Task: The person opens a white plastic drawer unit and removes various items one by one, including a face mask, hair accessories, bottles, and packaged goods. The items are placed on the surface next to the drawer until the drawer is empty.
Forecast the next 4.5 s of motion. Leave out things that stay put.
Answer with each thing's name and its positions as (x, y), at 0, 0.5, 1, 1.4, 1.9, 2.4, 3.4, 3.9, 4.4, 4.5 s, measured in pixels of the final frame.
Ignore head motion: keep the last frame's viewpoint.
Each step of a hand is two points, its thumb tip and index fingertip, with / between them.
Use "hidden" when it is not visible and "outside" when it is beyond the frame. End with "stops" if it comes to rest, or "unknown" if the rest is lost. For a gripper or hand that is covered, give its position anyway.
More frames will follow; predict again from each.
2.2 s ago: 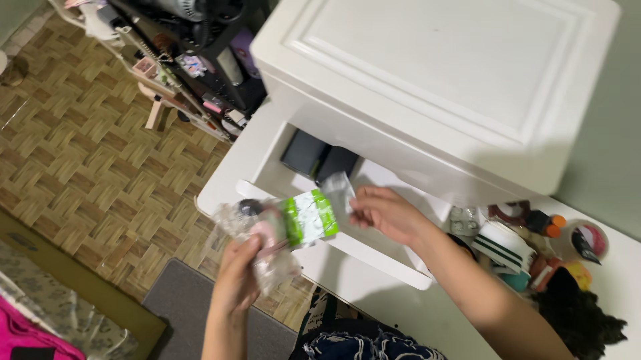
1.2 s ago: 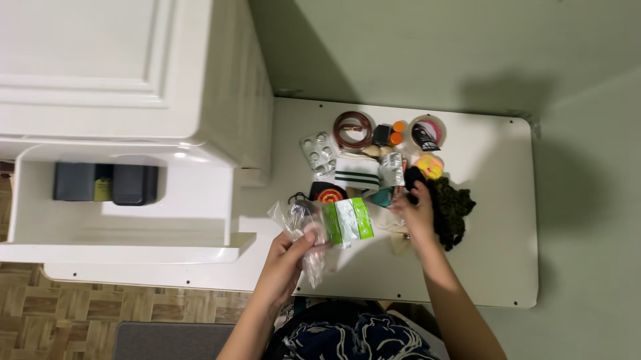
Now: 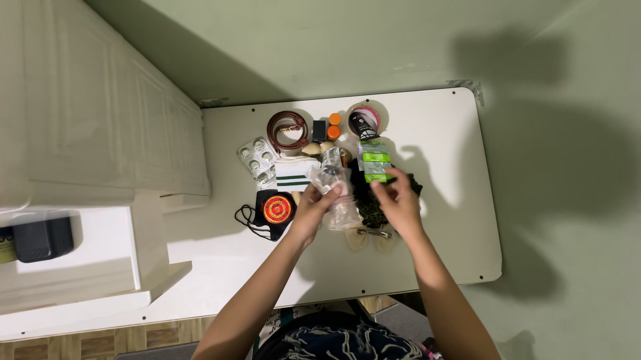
clear plastic bag with pink item: (337, 196) (410, 151) (398, 156) (396, 161) (392, 168) stops
black power bank: (44, 238) (44, 238) (44, 238) (44, 238) (44, 238) (99, 236) (109, 278) (127, 284) (202, 279) (236, 268)
dark green shampoo box: (7, 245) (7, 245) (7, 245) (7, 245) (7, 245) (6, 266) (19, 263) outside outside outside
left hand: (337, 189)/(332, 180) (379, 186)/(374, 162) (373, 205)/(375, 178) (331, 243)/(325, 207) (94, 321)/(78, 298) (58, 282)/(11, 264) (81, 267)/(9, 256) outside outside outside
right hand: (374, 186)/(387, 171) (404, 165)/(417, 147) (393, 173)/(409, 156) (363, 155)/(371, 135) (118, 279)/(112, 271) (102, 242)/(128, 217) (137, 257)/(144, 256) (162, 258)/(164, 266) (241, 273)/(229, 246) (274, 271)/(256, 238)

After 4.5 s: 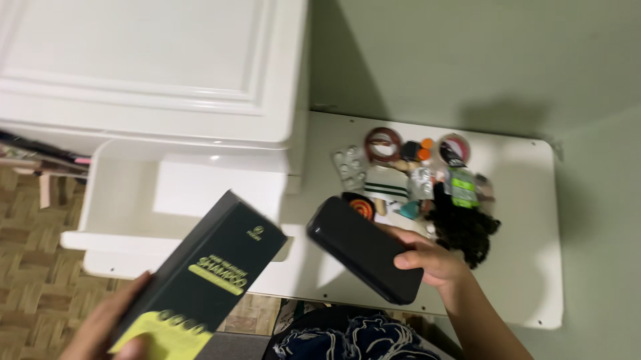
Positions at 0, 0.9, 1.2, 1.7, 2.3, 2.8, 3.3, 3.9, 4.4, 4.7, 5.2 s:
black power bank: (365, 250) (493, 214) (486, 215) (513, 227) stops
dark green shampoo box: (200, 282) (453, 193) (461, 194) (505, 167) (505, 173) (489, 170) (500, 184) stops
white plastic top drawer: (137, 189) (137, 189) (137, 189) (137, 189) (137, 189) (137, 189) (137, 189) (137, 189) (137, 189) (137, 189) (136, 176)
left hand: (155, 318)/(144, 270) (422, 221)/(401, 187) (429, 221)/(407, 188) (465, 206)/(444, 166) (450, 219)/(442, 191) (410, 260)/(412, 235) (261, 269)/(254, 251) (185, 185)/(181, 168) (177, 159)/(206, 154) (171, 147)/(201, 153) (168, 156)/(197, 160)
right hand: (400, 261)/(368, 230) (496, 224)/(495, 215) (489, 225)/(491, 215) (493, 202)/(500, 190) (502, 196)/(514, 162) (486, 189)/(506, 152) (362, 206)/(361, 174) (258, 215)/(250, 196) (248, 194)/(232, 185) (235, 182)/(218, 161) (233, 172)/(204, 153)

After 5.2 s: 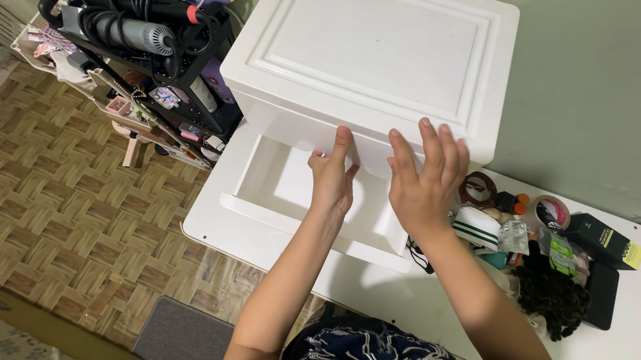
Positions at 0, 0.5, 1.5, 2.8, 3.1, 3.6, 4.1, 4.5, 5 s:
white plastic top drawer: (346, 138) (347, 135) (346, 155) (352, 148) (351, 150) (343, 151) (359, 163) (358, 176) (359, 165)
left hand: (343, 131)/(329, 143) (341, 131)/(318, 151) (385, 161)/(367, 142) (379, 142)/(365, 151) (388, 184)/(359, 147) (366, 194)/(357, 155) (366, 203)/(362, 165) (365, 210)/(347, 180) (370, 198)/(347, 167)
right hand: (393, 159)/(390, 135) (390, 155)/(397, 120) (395, 144)/(394, 114) (396, 193)/(435, 169) (400, 192)/(447, 178) (395, 207)/(429, 188) (447, 224)/(452, 163) (452, 198)/(450, 159) (456, 200)/(458, 161)

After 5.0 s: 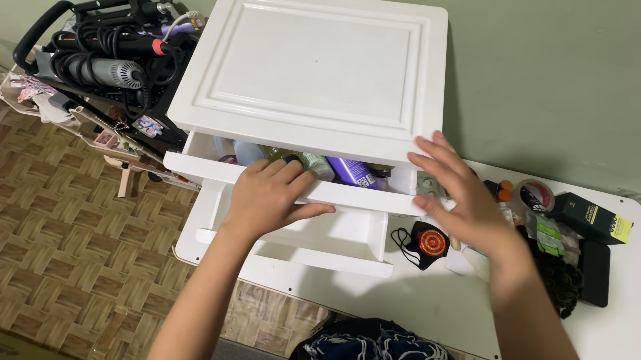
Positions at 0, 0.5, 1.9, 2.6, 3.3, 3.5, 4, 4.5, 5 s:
white plastic top drawer: (294, 184) (293, 184) (276, 204) (275, 202) (281, 199) (282, 190) (300, 181) stops
yellow bottle with black cap: (284, 157) hidden (265, 165) (281, 170) (354, 184) (427, 187) (513, 206) (416, 206) (412, 205)
left hand: (331, 208)/(306, 180) (328, 210)/(307, 179) (275, 218)/(255, 183) (274, 217)/(259, 182) (276, 213)/(262, 178) (276, 208)/(262, 173) (357, 252)/(363, 229) (403, 211)/(404, 206) (385, 229)/(384, 222)
right hand: (414, 200)/(413, 161) (397, 223)/(404, 183) (289, 178)/(278, 173) (324, 185)/(301, 183) (416, 217)/(401, 191) (499, 220)/(504, 180) (562, 226)/(569, 204) (414, 209)/(418, 195) (405, 208)/(412, 186)

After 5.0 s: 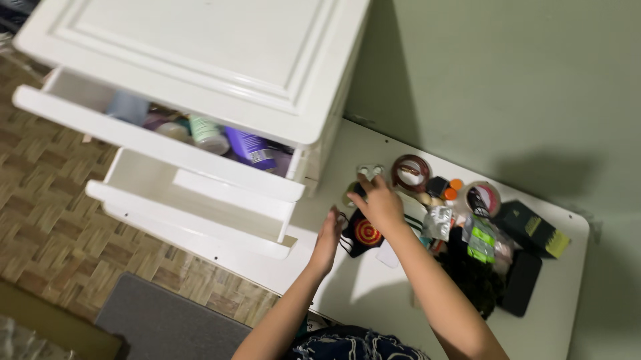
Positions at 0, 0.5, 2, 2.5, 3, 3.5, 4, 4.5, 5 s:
white plastic top drawer: (158, 143) (158, 143) (158, 143) (174, 180) (187, 179) (200, 187) (205, 175) (195, 164) (195, 164)
pale green bottle with clear cap: (208, 135) (208, 135) (208, 135) (199, 140) (188, 145) (175, 152) (231, 164) (429, 204) (398, 260)
left hand: (328, 215)/(334, 208) (226, 256)/(234, 248) (166, 169)/(163, 146) (157, 167)/(155, 152) (161, 168)/(155, 152) (169, 177)/(159, 153) (185, 185)/(159, 147) (177, 183)/(145, 149) (401, 286)/(394, 229)
right hand: (349, 195)/(360, 173) (317, 217)/(341, 164) (251, 158)/(211, 148) (228, 151)/(219, 137) (206, 153)/(195, 137) (212, 175)/(190, 148) (286, 199)/(279, 143) (514, 233)/(477, 207) (425, 263)/(398, 250)

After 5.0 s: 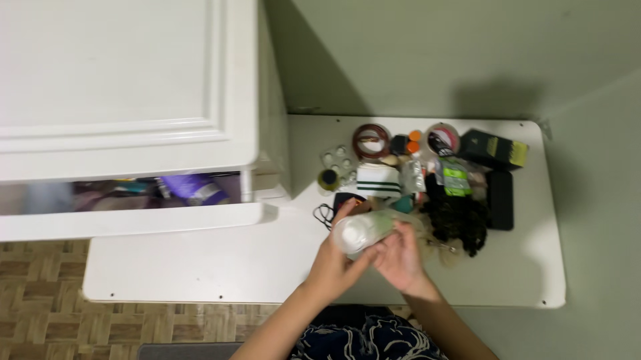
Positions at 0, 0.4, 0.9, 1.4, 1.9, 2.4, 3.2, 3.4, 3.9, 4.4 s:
white plastic top drawer: (120, 221) (120, 221) (120, 221) (120, 221) (120, 221) (120, 221) (159, 239) (157, 242) (156, 240) (140, 234)
purple spray can: (193, 189) (193, 189) (193, 189) (193, 189) (193, 189) (193, 189) (132, 230) (159, 221) (157, 223) (160, 242)
left hand: (377, 252)/(353, 203) (371, 250)/(371, 222) (363, 243)/(360, 216) (360, 244)/(357, 219) (354, 258)/(350, 230) (156, 261)/(141, 238) (166, 265)/(143, 237) (164, 267)/(140, 240) (165, 259)/(144, 237) (159, 250)/(141, 227)
right hand: (398, 223)/(371, 220) (381, 251)/(381, 223) (364, 244)/(367, 219) (360, 243)/(363, 218) (373, 243)/(376, 206) (231, 209)/(198, 209) (145, 227)/(98, 228) (179, 205)/(117, 204) (209, 239)/(127, 213) (202, 267)/(133, 217)

